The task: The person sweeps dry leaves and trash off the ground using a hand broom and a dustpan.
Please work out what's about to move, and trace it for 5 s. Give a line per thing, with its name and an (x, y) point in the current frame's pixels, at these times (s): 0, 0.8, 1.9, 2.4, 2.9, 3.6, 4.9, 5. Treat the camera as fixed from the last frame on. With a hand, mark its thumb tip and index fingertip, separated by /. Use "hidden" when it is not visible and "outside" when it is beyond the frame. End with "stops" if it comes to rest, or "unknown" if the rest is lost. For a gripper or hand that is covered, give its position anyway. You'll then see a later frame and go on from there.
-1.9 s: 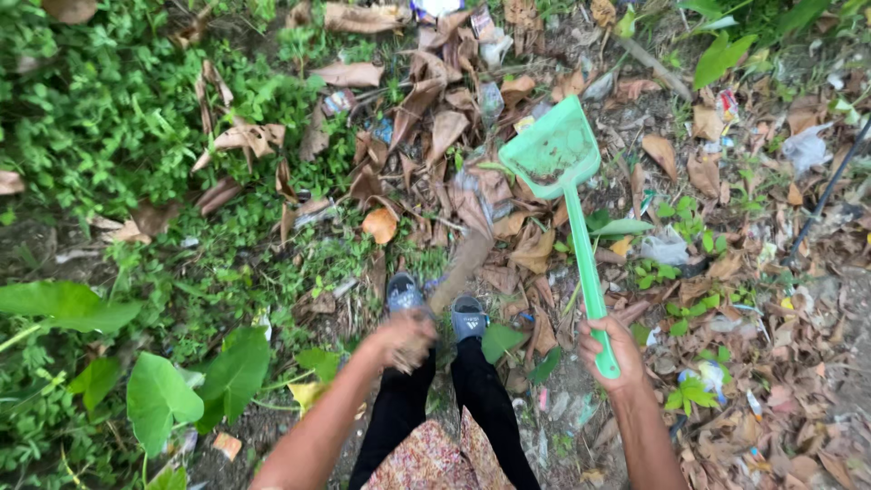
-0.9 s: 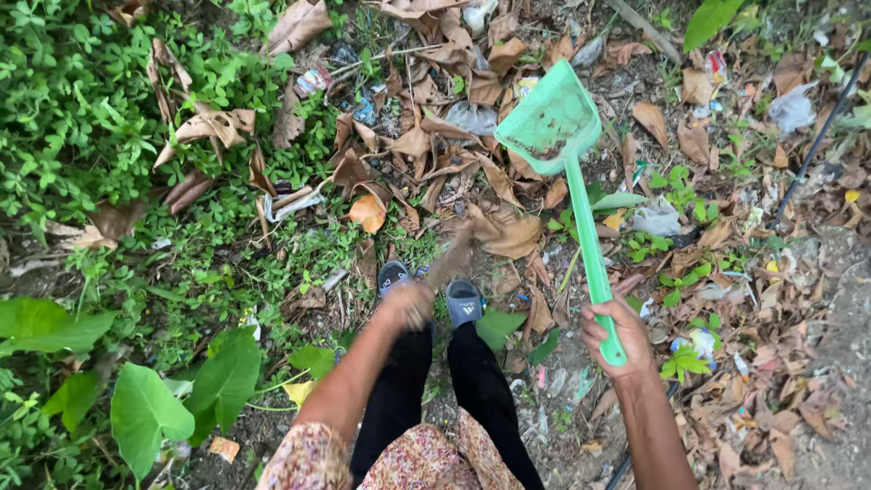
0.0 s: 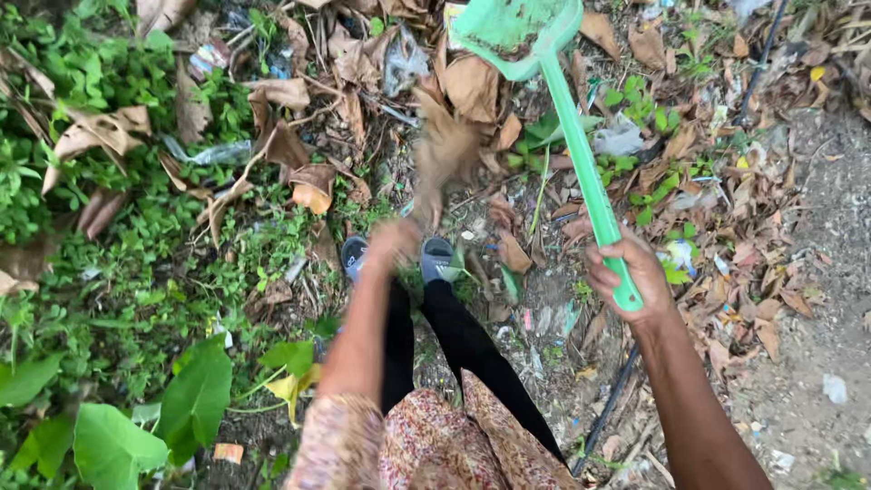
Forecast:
green plastic dustpan: (539, 52) outside outside outside outside outside outside outside
stick hand broom: (433, 177) (422, 180) outside (428, 44) (574, 110) (582, 74) outside outside
left hand: (411, 225)/(413, 224) (421, 214)/(417, 201) (411, 94)/(402, 73) (432, 111)/(419, 111) (555, 171)/(545, 154) (585, 125)/(572, 113) (510, 6)/outside (520, 16)/(510, 14)
right hand: (606, 250)/(585, 225) (619, 166)/(605, 153) outside outside outside outside outside outside

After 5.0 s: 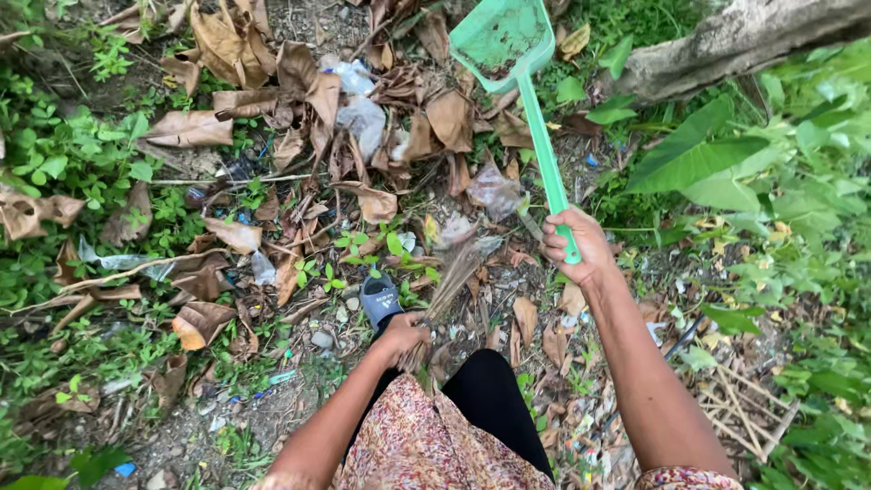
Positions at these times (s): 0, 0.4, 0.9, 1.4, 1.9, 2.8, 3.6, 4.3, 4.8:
green plastic dustpan: (517, 68) (510, 22) outside outside outside (401, 109) (378, 138) outside outside
stick hand broom: (452, 283) (424, 95) (284, 345) (387, 99) (396, 46) (337, 212) (355, 210) (369, 111) outside
left hand: (435, 337)/(432, 324) (431, 202)/(416, 169) (373, 371)/(356, 367) (468, 141)/(451, 140) (469, 140)/(450, 129) (381, 280)/(362, 278) (407, 329)/(371, 309) (421, 251)/(374, 217) outside
right hand: (554, 220)/(553, 212) (564, 168)/(558, 162) (552, 85)/(552, 86) (609, 42)/(586, 32) (598, 5)/(587, 5) (494, 164)/(496, 163) (534, 207)/(507, 212) (574, 131)/(538, 133) outside

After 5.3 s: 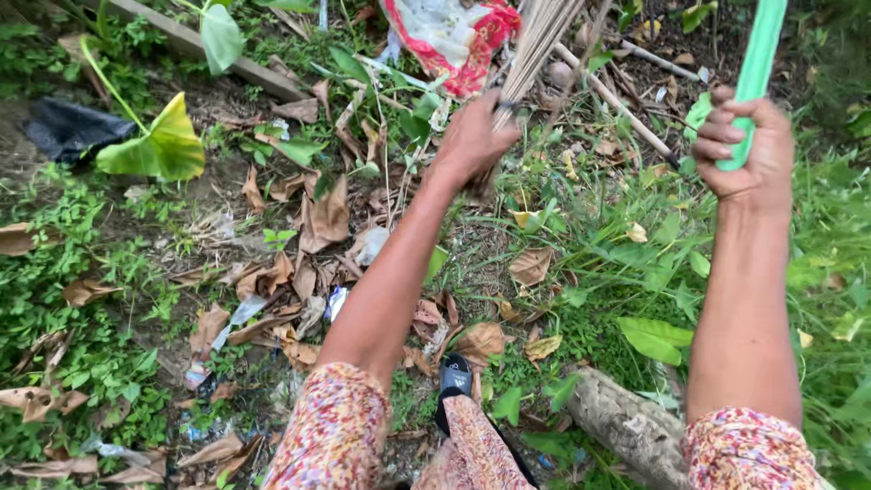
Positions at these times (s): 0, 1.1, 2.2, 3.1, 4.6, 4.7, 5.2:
green plastic dustpan: (762, 48) (386, 169) (486, 183) (459, 157) (515, 294) (519, 306) (538, 304)
stick hand broom: (535, 44) (445, 213) (461, 183) (373, 160) (406, 444) (419, 400) (431, 393)
left hand: (512, 135)/(501, 107) (448, 286)/(441, 265) (455, 273)/(449, 255) (360, 212)/(359, 190) (364, 439)/(382, 424) (384, 392)/(399, 371) (376, 435)/(388, 422)
right hand: (732, 108)/(722, 104) (505, 281)/(491, 271) (526, 251)/(522, 250) (493, 283)/(490, 272) (506, 362)/(506, 350) (512, 380)/(513, 366) (531, 416)/(531, 400)

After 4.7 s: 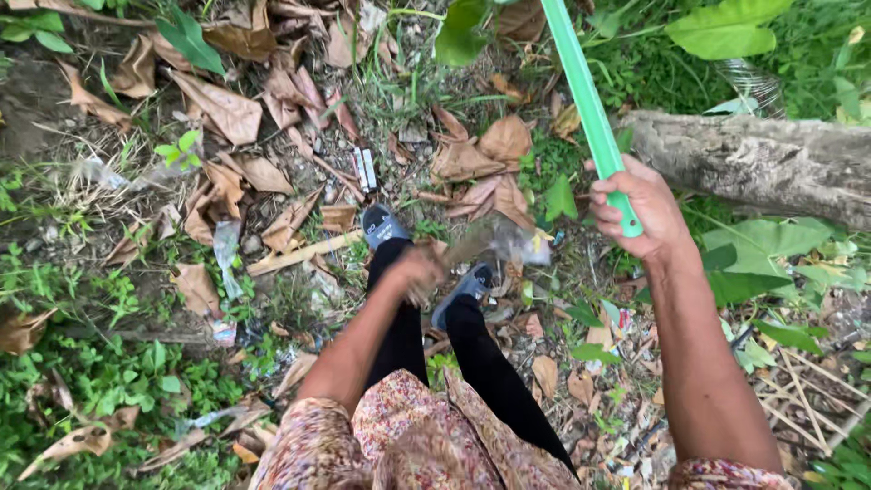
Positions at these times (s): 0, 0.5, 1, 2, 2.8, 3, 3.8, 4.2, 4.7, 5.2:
green plastic dustpan: (574, 68) (610, 46) outside outside outside outside (173, 253) (218, 335) (239, 352) (315, 389)
stick hand broom: (467, 249) (480, 240) (407, 67) outside outside outside (427, 446) (504, 403) (459, 272) (474, 290)
left hand: (425, 262)/(428, 231) (444, 314)/(448, 293) (444, 174)/(417, 145) (482, 10)/outside outside (440, 32)/outside (497, 417)/(492, 413) (518, 360)/(509, 368) (556, 258)/(516, 270) (562, 277)/(538, 278)
right hand: (603, 188)/(593, 166) (644, 221)/(633, 199) (647, 209)/(635, 187) outside outside outside (387, 148)/(381, 164) (311, 180)/(320, 192) (304, 171)/(313, 183) (352, 222)/(361, 232)

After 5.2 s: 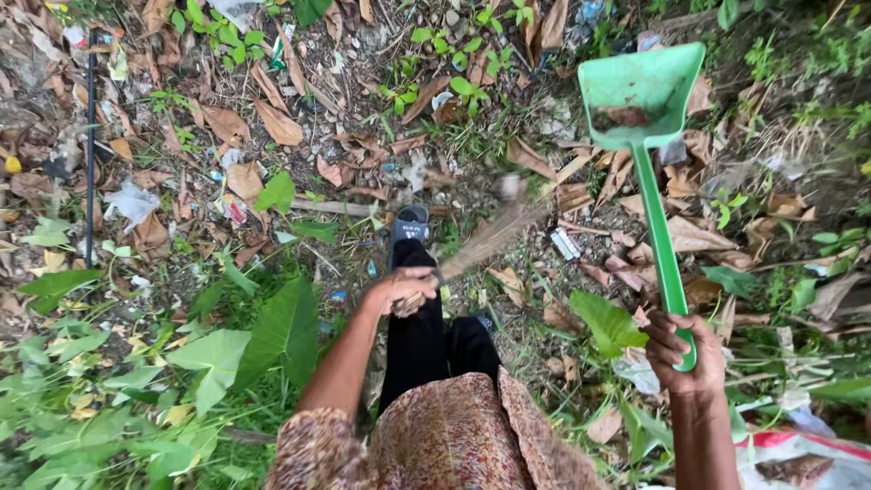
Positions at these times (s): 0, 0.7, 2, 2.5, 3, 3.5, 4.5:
green plastic dustpan: (637, 133) (542, 35) outside outside outside outside outside
stick hand broom: (487, 242) (447, 142) outside outside outside outside outside
left hand: (430, 295)/(437, 275) (417, 195)/(422, 188) outside/(268, 4) outside outside outside outside
right hand: (678, 317)/(659, 303) (593, 207)/(581, 199) outside outside outside outside outside

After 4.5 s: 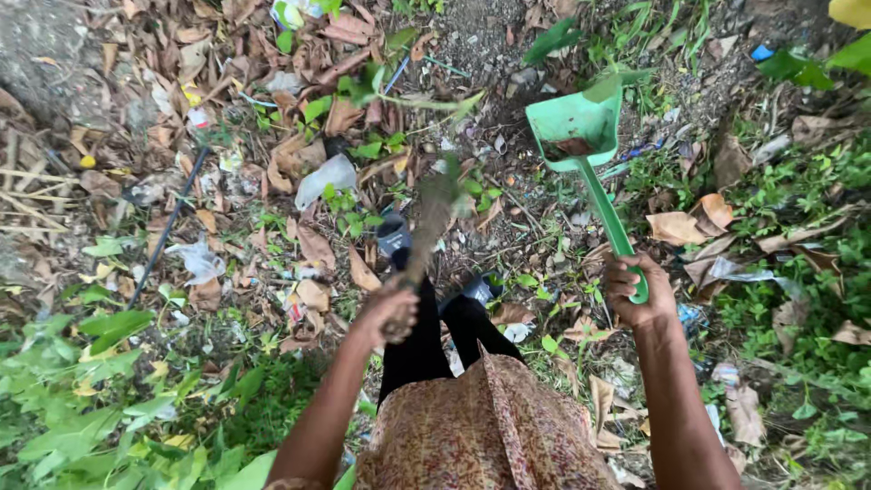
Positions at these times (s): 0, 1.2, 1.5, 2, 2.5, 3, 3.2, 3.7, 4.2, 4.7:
green plastic dustpan: (578, 154) (554, 120) (605, 118) (657, 75) (686, 26) outside outside outside outside outside
stick hand broom: (429, 229) (415, 139) (260, 141) (540, 19) outside outside outside outside outside outside
left hand: (414, 301)/(410, 279) (398, 176)/(401, 183) (266, 156)/(257, 156) (504, 74)/(504, 74) (509, 71)/(504, 44) outside outside outside outside outside
right hand: (627, 258)/(616, 258) (621, 243)/(615, 243) (642, 236)/(639, 237) (640, 235)/(626, 225) (673, 191)/(656, 182) (706, 98)/(701, 107) (737, 32)/(715, 32) outside outside outside

